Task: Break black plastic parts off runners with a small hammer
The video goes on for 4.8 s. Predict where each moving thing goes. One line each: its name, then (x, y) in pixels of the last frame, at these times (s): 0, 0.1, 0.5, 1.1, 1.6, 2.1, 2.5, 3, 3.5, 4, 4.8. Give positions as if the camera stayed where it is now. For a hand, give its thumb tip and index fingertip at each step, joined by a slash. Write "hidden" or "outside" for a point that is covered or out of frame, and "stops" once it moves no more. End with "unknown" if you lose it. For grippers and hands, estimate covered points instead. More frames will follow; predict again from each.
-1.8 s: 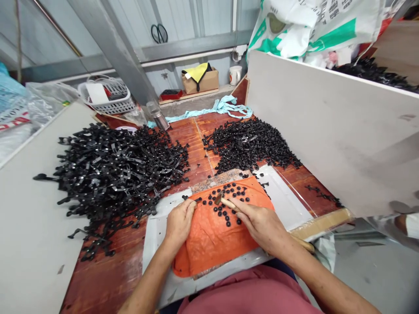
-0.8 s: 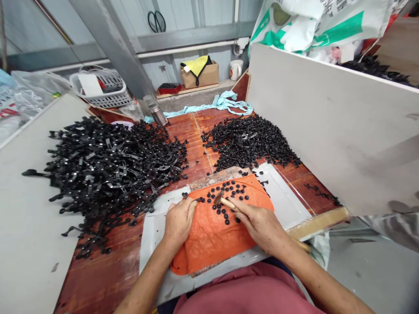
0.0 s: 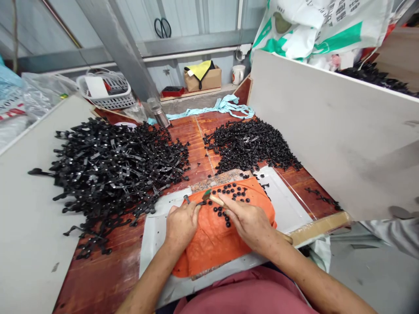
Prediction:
small green-headed hammer with wooden handle: (219, 201) (216, 206) (214, 199) (215, 194) (230, 202) (228, 204) (236, 205) (237, 205) (234, 206) (226, 200) (225, 197)
right hand: (229, 212)/(215, 197) (226, 214)/(213, 200) (226, 209)/(214, 192) (224, 204)/(212, 188) (238, 211)/(228, 194) (236, 212)/(225, 195) (244, 214)/(235, 196) (245, 215)/(234, 198) (243, 215)/(232, 198) (235, 212)/(225, 194) (236, 212)/(222, 192)

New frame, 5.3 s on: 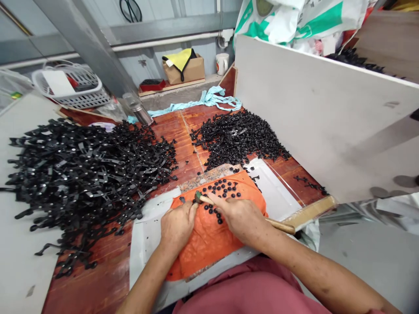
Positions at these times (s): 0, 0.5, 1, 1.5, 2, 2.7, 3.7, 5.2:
small green-headed hammer with wooden handle: (209, 201) (205, 217) (202, 216) (230, 213) (226, 234) (205, 195) (208, 196) (238, 240)
black plastic runner with round parts: (192, 202) (188, 227) (189, 228) (177, 208) (188, 205) (187, 205) (187, 208) (199, 221)
left hand: (192, 205)/(191, 211) (189, 214)/(188, 207) (183, 235)/(185, 221) (179, 204)/(180, 201) (190, 201)/(188, 202) (193, 202)/(191, 202) (191, 201)/(187, 202) (194, 208)/(198, 206)
right hand: (224, 209)/(209, 193) (208, 232)/(215, 236) (204, 234)/(205, 234) (234, 227)/(238, 232) (233, 242)/(233, 244) (218, 205)/(203, 189) (213, 204)/(208, 204) (247, 248)/(239, 249)

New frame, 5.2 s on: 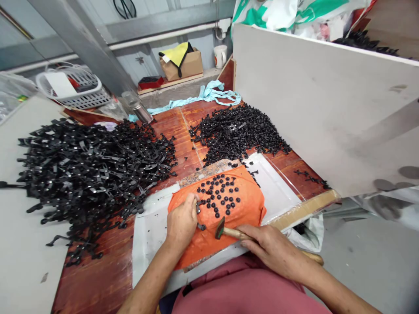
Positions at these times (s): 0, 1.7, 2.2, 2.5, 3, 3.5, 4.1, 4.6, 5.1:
small green-headed hammer with wooden handle: (235, 234) (258, 197) (259, 196) (260, 197) (262, 197) (262, 195) (263, 196) (227, 217) (223, 223)
black plastic runner with long stem: hidden hidden hidden (202, 138) (196, 157) (175, 227) (154, 241) (200, 238) (201, 246)
small branched black plastic runner: hidden hidden hidden hidden (199, 159) (183, 216) (167, 211) (164, 215) (164, 215)
right hand: (243, 241)/(236, 242) (260, 205)/(253, 191) (260, 205)/(252, 191) (261, 204)/(252, 190) (263, 205)/(253, 192) (261, 207)/(253, 196) (260, 207)/(255, 198) (226, 237)/(223, 230) (222, 234)/(219, 234)

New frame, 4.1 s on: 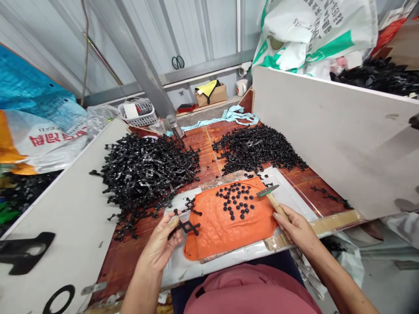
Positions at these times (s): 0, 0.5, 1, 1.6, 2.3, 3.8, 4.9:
small green-headed hammer with wooden handle: (276, 205) (241, 214) (238, 221) (234, 219) (254, 207) (265, 241) (247, 219)
black plastic runner with long stem: (181, 227) (218, 228) (217, 238) (219, 247) (233, 223) (227, 232) (227, 230)
left hand: (182, 219)/(177, 215) (217, 231)/(222, 223) (222, 233)/(223, 228) (217, 236)/(209, 219) (213, 225)/(211, 215) (226, 222)/(225, 232) (226, 220)/(225, 232)
right hand: (272, 213)/(268, 207) (240, 229)/(237, 224) (236, 231)/(234, 230) (229, 232)/(230, 233) (243, 219)/(244, 221) (270, 249)/(256, 234) (258, 230)/(245, 213)

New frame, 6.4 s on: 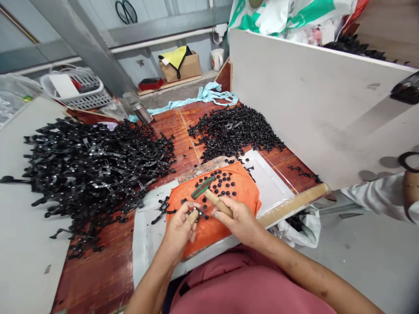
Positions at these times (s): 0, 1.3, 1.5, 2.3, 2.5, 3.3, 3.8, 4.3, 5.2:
small green-headed hammer with wooden handle: (216, 201) (215, 197) (218, 194) (217, 195) (211, 201) (252, 185) (219, 180) (205, 180) (207, 172)
black plastic runner with long stem: (198, 213) (199, 204) (199, 204) (210, 219) (206, 225) (192, 191) (193, 192) (194, 193) (192, 190)
left hand: (201, 209)/(199, 208) (201, 199)/(198, 201) (201, 200)/(199, 201) (199, 221)/(199, 211) (200, 221)/(203, 207) (187, 184)/(191, 186) (187, 184)/(190, 184) stops
right hand: (217, 214)/(217, 216) (227, 206)/(213, 190) (228, 205)/(214, 189) (217, 209)/(218, 212) (213, 215)/(216, 216) (250, 194)/(249, 193) (228, 187)/(216, 174) (216, 186)/(203, 173) (214, 181)/(208, 174)

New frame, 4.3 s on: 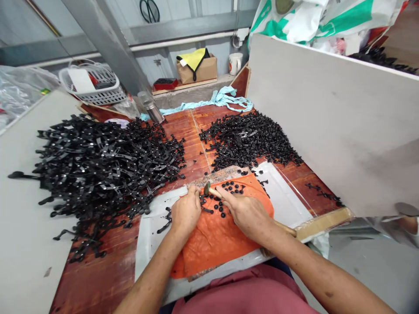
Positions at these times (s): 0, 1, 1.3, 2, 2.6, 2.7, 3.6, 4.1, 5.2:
small green-headed hammer with wooden handle: (217, 194) (221, 185) (213, 197) (214, 193) (237, 195) (251, 198) (262, 205) (249, 205) (230, 194)
left hand: (197, 194)/(197, 194) (194, 192)/(197, 193) (202, 198)/(201, 191) (206, 216)/(211, 206) (202, 203)/(197, 217) (201, 200)/(197, 213) (202, 200)/(202, 210) (202, 200)/(201, 211) (201, 197)/(198, 210)
right hand: (229, 202)/(216, 185) (228, 196)/(221, 187) (217, 210)/(223, 212) (218, 209)/(217, 208) (241, 209)/(241, 212) (253, 211)/(252, 213) (264, 216)/(263, 217) (256, 214)/(251, 215) (239, 203)/(228, 188)

